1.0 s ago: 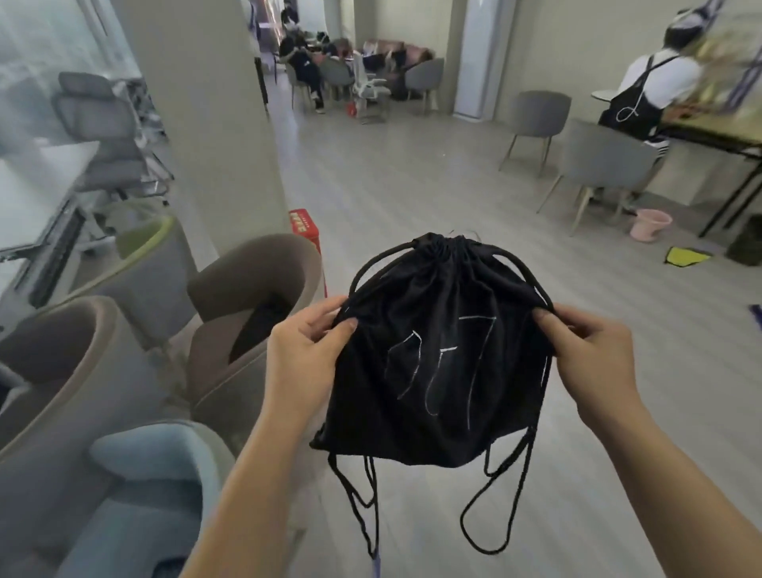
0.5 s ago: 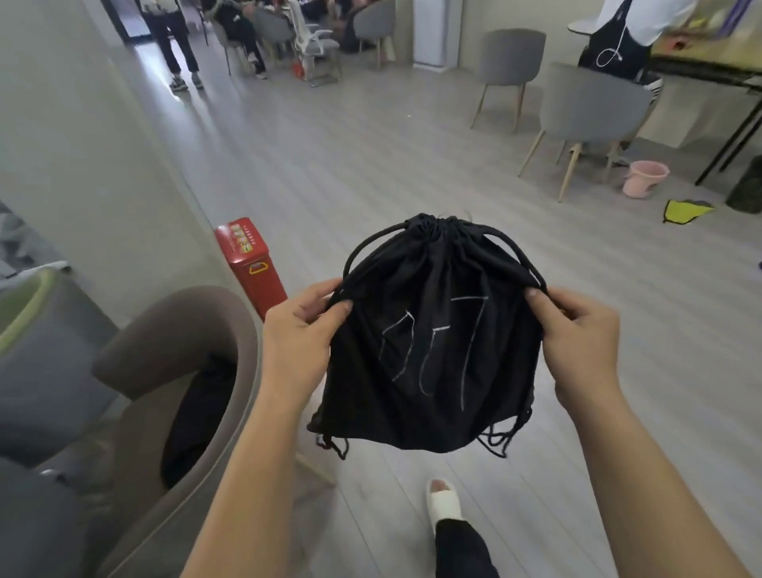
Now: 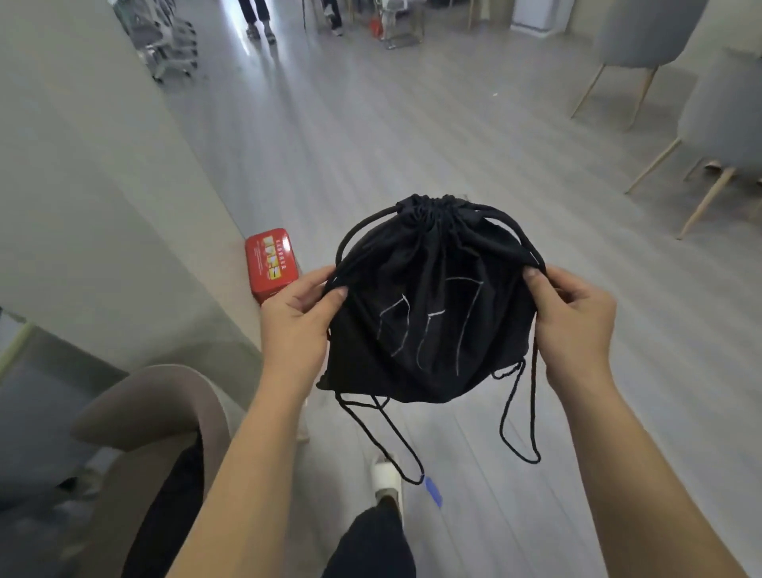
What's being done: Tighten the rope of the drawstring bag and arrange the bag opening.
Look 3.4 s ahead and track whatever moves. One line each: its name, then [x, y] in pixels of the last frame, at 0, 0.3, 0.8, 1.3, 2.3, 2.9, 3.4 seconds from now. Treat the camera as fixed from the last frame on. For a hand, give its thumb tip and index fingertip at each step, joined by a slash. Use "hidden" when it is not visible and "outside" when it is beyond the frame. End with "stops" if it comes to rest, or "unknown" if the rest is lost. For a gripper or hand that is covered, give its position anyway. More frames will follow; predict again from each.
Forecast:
black drawstring bag: [433, 301] [384, 172] [335, 79] [249, 50] [25, 18] outside outside
left hand: [343, 293]/[342, 267] [329, 171]/[327, 148] [297, 76]/[294, 67] [218, 59]/[212, 51] outside outside outside
right hand: [527, 270]/[515, 264] [448, 139]/[438, 131] [372, 61]/[364, 59] [268, 29]/[263, 27] [29, 3]/outside outside outside

